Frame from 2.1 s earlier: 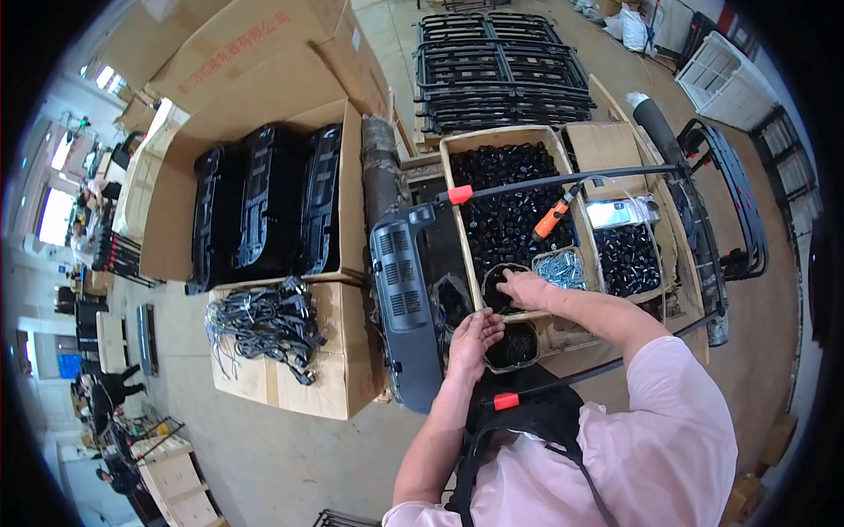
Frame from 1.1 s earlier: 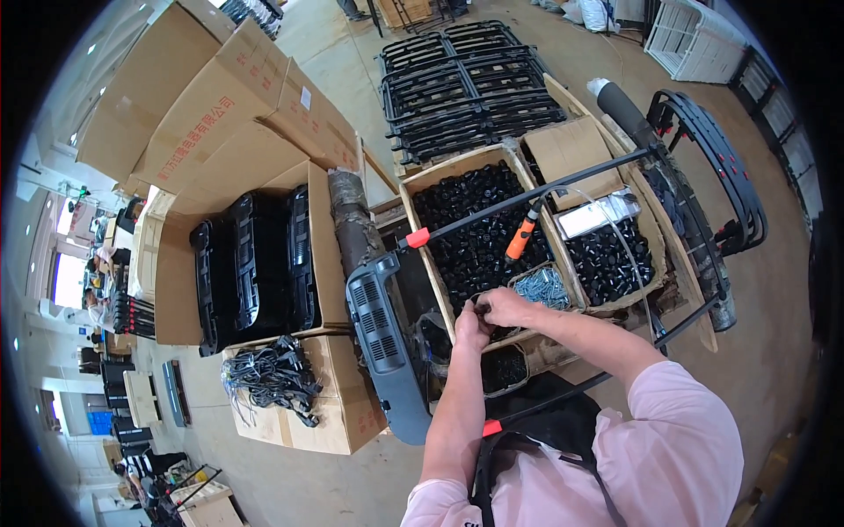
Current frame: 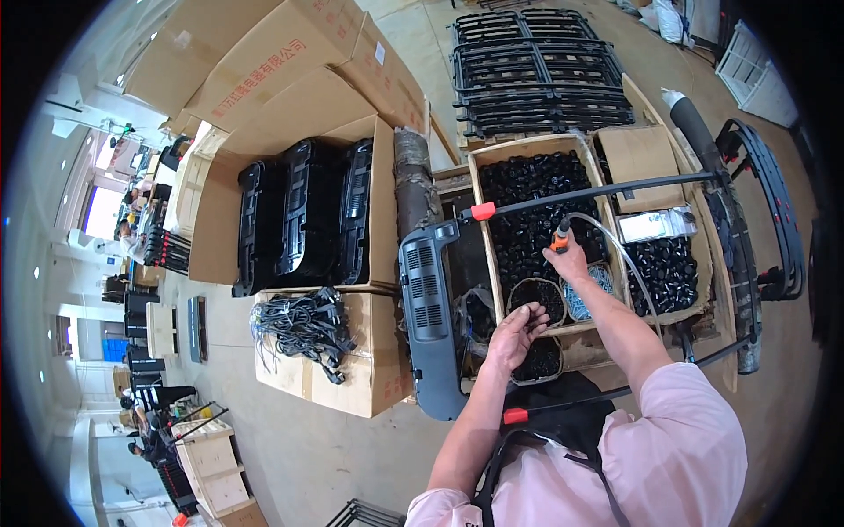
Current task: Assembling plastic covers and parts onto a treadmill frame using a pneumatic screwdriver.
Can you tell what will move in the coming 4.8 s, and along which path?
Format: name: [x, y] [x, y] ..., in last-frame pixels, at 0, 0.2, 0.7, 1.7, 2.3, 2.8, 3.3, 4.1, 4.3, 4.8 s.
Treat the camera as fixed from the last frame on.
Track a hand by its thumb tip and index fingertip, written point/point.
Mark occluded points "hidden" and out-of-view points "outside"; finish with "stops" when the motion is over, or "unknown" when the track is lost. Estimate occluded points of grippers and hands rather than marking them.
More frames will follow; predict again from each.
orange pneumatic screwdriver: [561, 241] [566, 244] [529, 279] [422, 257] [400, 246] [387, 244] [411, 278] [414, 273] [413, 266] [392, 266]
handful of small black screws: [530, 323] [522, 322] [484, 313] [464, 331] [459, 342] [450, 327] [441, 312] [450, 311] [466, 327] [470, 352]
left hand: [524, 308]/[536, 305] [516, 308]/[526, 303] [468, 292]/[481, 289] [452, 313]/[463, 310] [448, 323]/[458, 321] [441, 320]/[452, 314] [418, 298]/[427, 292] [431, 298]/[440, 290] [449, 310]/[461, 304] [458, 335]/[470, 328]
right hand: [545, 250]/[557, 236] [552, 254]/[560, 235] [508, 291]/[514, 256] [410, 272]/[414, 242] [392, 265]/[391, 243] [386, 267]/[385, 247] [399, 294]/[400, 260] [404, 288]/[405, 255] [404, 282]/[404, 253] [392, 286]/[392, 274]

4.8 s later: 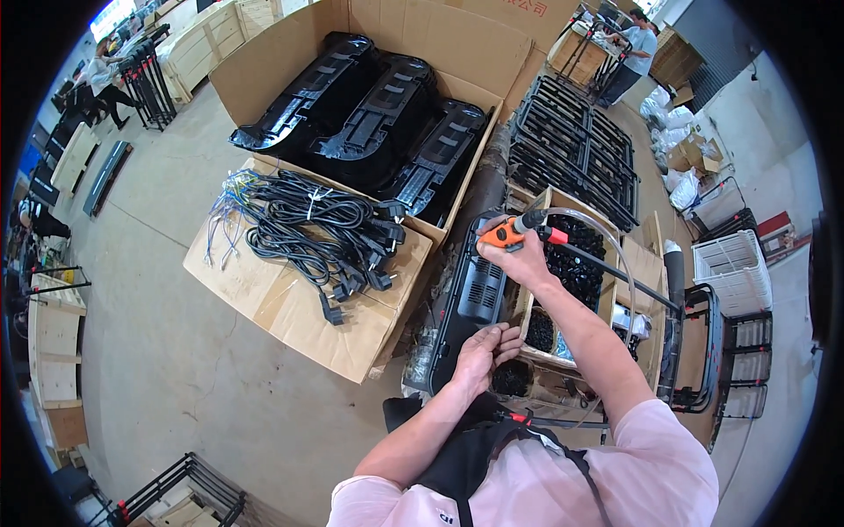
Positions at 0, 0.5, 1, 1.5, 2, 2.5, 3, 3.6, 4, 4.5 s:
orange pneumatic screwdriver: [506, 232] [546, 311] [552, 338] [530, 336] [504, 333] [487, 337] [529, 358] [511, 367] [495, 363] [487, 365]
handful of small black screws: [498, 348] [474, 350] [473, 356] [478, 366] [477, 388] [466, 388] [458, 378] [462, 379] [458, 377] hidden
left hand: [498, 327]/[508, 325] [463, 325]/[476, 326] [459, 330]/[472, 329] [466, 346]/[483, 344] [475, 365]/[487, 363] [464, 365]/[473, 360] [442, 354]/[461, 352] [446, 357]/[462, 349] [450, 358]/[461, 352] [466, 368]/[478, 360]
right hand: [484, 249]/[486, 237] [521, 319]/[524, 285] [525, 346]/[531, 312] [506, 348]/[511, 313] [481, 345]/[483, 313] [464, 349]/[466, 327] [504, 370]/[508, 334] [487, 378]/[491, 344] [472, 374]/[473, 345] [471, 379]/[470, 351]

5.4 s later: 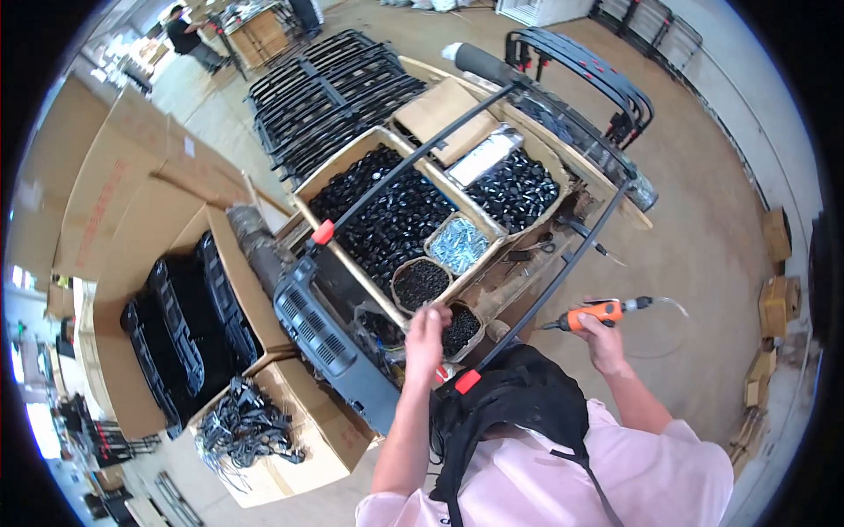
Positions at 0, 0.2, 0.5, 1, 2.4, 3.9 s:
orange pneumatic screwdriver: [595, 315] [557, 291] [499, 288] stops
black treadmill frame with vented plastic cover: [455, 250] [461, 238] [472, 227] [472, 226] [512, 156] [508, 180]
left hand: [431, 313]/[440, 307] [487, 348]/[479, 351] [478, 349]/[467, 365] [468, 351]/[458, 370] [395, 332]/[379, 321] [448, 356]/[436, 354]
right hand: [582, 317]/[585, 300] [542, 294]/[541, 292] [495, 290]/[488, 295] [594, 262]/[598, 266] [623, 63]/[631, 66] [630, 116]/[640, 115]

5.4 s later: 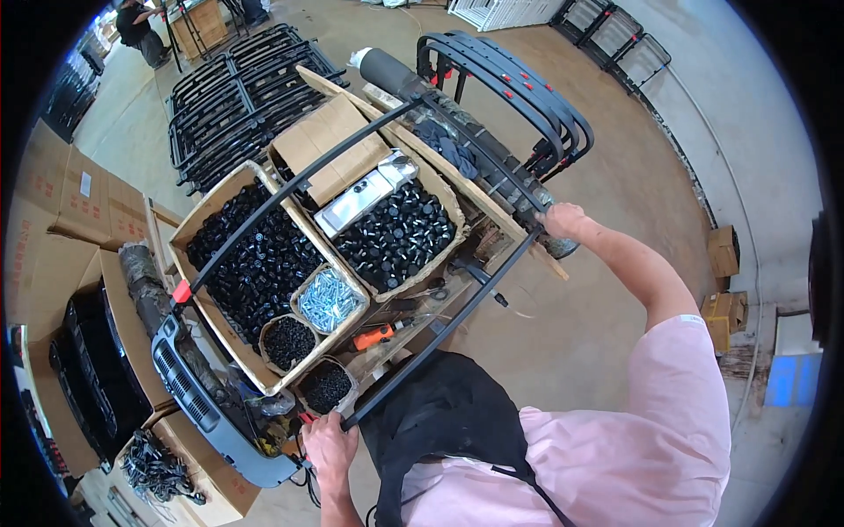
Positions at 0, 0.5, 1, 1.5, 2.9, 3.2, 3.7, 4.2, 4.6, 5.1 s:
black treadmill frame with vented plastic cover: [363, 270] [359, 270] [395, 253] [382, 252] stops
black pistol-grip pneumatic drill: [471, 269] [471, 269] [471, 269] [471, 269] [471, 269] [471, 269] [477, 276] [484, 283] [490, 290] [562, 314]
left hand: [350, 427]/[340, 428] [366, 419]/[349, 409] [528, 321]/[521, 309] [535, 239]/[522, 215] [539, 237]/[529, 218] [543, 233]/[536, 211] [545, 225]/[535, 214] [532, 238]/[529, 226] [534, 231]/[532, 221] [531, 209]/[510, 210]
right hand: [539, 224]/[554, 221] [545, 229]/[543, 212] [545, 226]/[539, 211] [542, 227]/[540, 214] [547, 230]/[547, 220] [553, 224]/[546, 209] [520, 304]/[519, 298] [456, 274]/[457, 257] [491, 300]/[492, 285] [572, 330]/[569, 324]

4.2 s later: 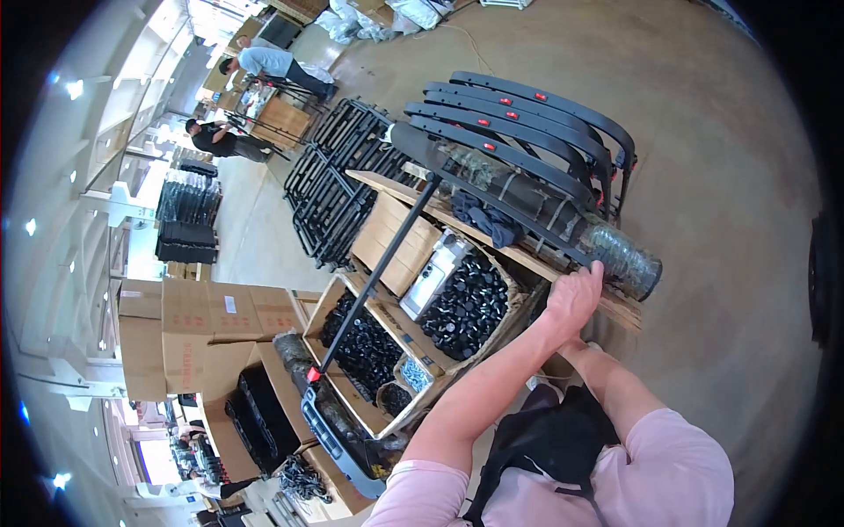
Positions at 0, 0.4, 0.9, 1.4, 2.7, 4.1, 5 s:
black pistol-grip pneumatic drill: [561, 337] [568, 344] [648, 368] [667, 366] [640, 299] [608, 259] [608, 265]
left hand: [596, 286]/[588, 275] [598, 278]/[591, 268] [587, 254]/[567, 259] [457, 322]/[445, 320] [501, 311]/[505, 297] [623, 244]/[616, 246] [622, 256]/[619, 257]
right hand: [530, 333]/[534, 312] [566, 357]/[573, 336] [655, 387]/[658, 375] [668, 383]/[679, 374] [640, 326]/[662, 322] [613, 292]/[623, 292] [600, 300]/[610, 306]

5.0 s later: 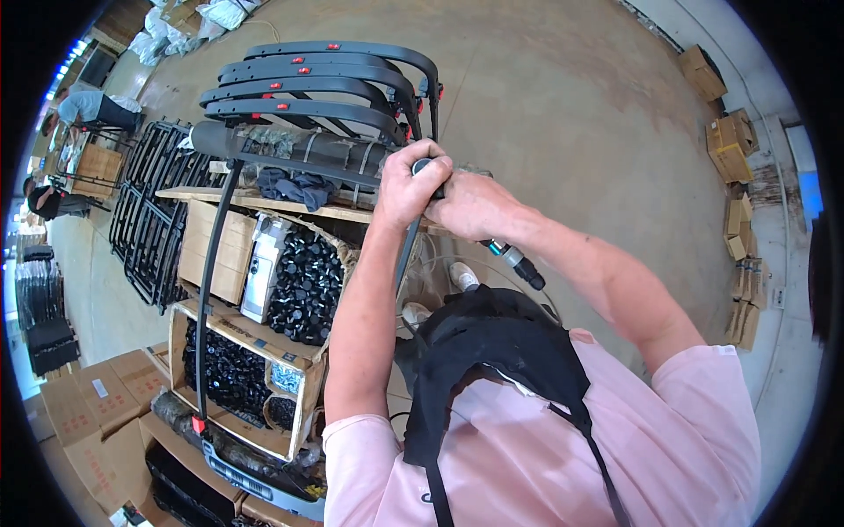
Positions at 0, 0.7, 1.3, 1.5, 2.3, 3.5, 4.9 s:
black pistol-grip pneumatic drill: [433, 177] [468, 173] [485, 186] stops
left hand: [445, 163]/[442, 167] [475, 163]/[464, 169] [482, 169]/[471, 173] [489, 177]/[478, 179] [486, 175]/[477, 175] [486, 180]/[481, 178] [484, 173]/[472, 175]
right hand: [436, 215]/[450, 220] [478, 204]/[475, 186] [510, 197]/[502, 182] [497, 211]/[500, 202] [508, 204]/[504, 192] [494, 216]/[494, 203] [502, 196]/[504, 183]

